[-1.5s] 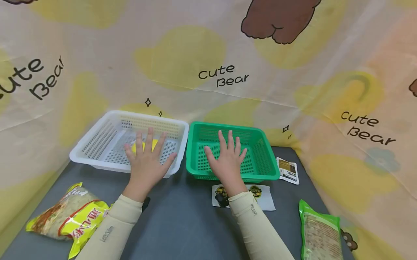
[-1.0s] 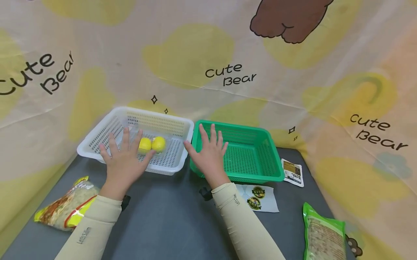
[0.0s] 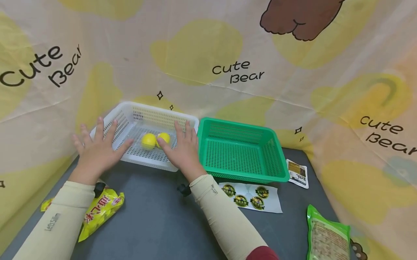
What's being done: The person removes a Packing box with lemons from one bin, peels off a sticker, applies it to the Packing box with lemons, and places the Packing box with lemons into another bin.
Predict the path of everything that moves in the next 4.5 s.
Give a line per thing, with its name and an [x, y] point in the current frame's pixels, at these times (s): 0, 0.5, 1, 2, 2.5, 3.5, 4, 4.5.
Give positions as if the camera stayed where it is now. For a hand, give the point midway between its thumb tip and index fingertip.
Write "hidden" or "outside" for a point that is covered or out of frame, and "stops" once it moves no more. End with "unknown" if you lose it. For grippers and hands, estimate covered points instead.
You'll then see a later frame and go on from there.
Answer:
clear plastic box with lemons: [156, 140] [156, 140] [156, 140] [154, 138] [153, 137] [170, 126] [203, 153] [203, 189]
right hand: [164, 130] [156, 128] [157, 131] [160, 132] [166, 129] [188, 124] [220, 153] [219, 190]

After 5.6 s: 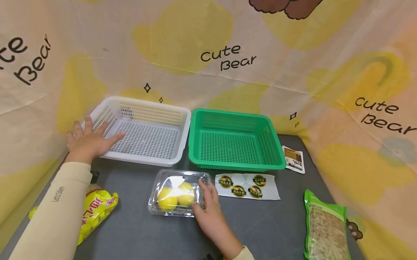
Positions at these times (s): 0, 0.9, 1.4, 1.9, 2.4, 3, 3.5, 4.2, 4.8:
left hand: [110, 126] [109, 126] [108, 123] [175, 146] [247, 215] unknown
right hand: [193, 193] [218, 183] [247, 190] [245, 191] [243, 192] [241, 190] [239, 190] [240, 191] [243, 190]

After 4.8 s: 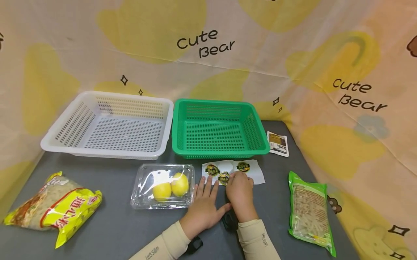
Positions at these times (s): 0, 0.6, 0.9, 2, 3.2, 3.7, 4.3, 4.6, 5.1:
round black and gold sticker: [223, 178] [223, 178] [224, 179] [236, 174] [179, 178] [169, 181] stops
right hand: [230, 178] [230, 177] [230, 177] [240, 172] [184, 177] [171, 181] [170, 181] [170, 184] [162, 194]

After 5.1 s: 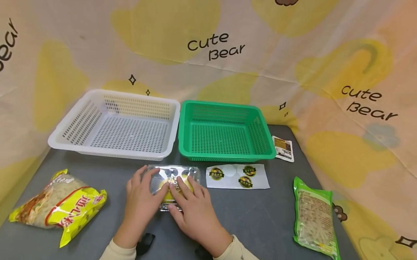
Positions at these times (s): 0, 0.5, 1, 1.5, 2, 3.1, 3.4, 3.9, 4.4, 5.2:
right hand: [167, 195] [165, 199] [165, 198] [166, 200] [166, 206] [197, 177] [232, 151] [258, 132] [253, 134] [253, 134]

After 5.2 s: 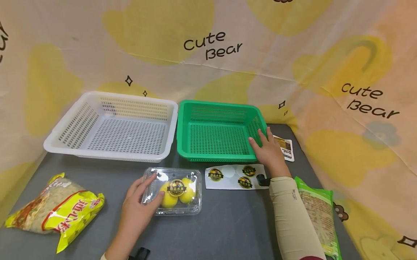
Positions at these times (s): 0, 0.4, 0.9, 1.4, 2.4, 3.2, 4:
clear plastic box with lemons: [172, 191] [172, 191] [177, 178] [197, 143] [219, 133] stops
round black and gold sticker: [177, 188] [176, 187] [182, 174] [201, 138] [225, 129] [222, 132] [223, 133]
left hand: [157, 184] [156, 184] [159, 171] [179, 134] [212, 122] [209, 127] [211, 127]

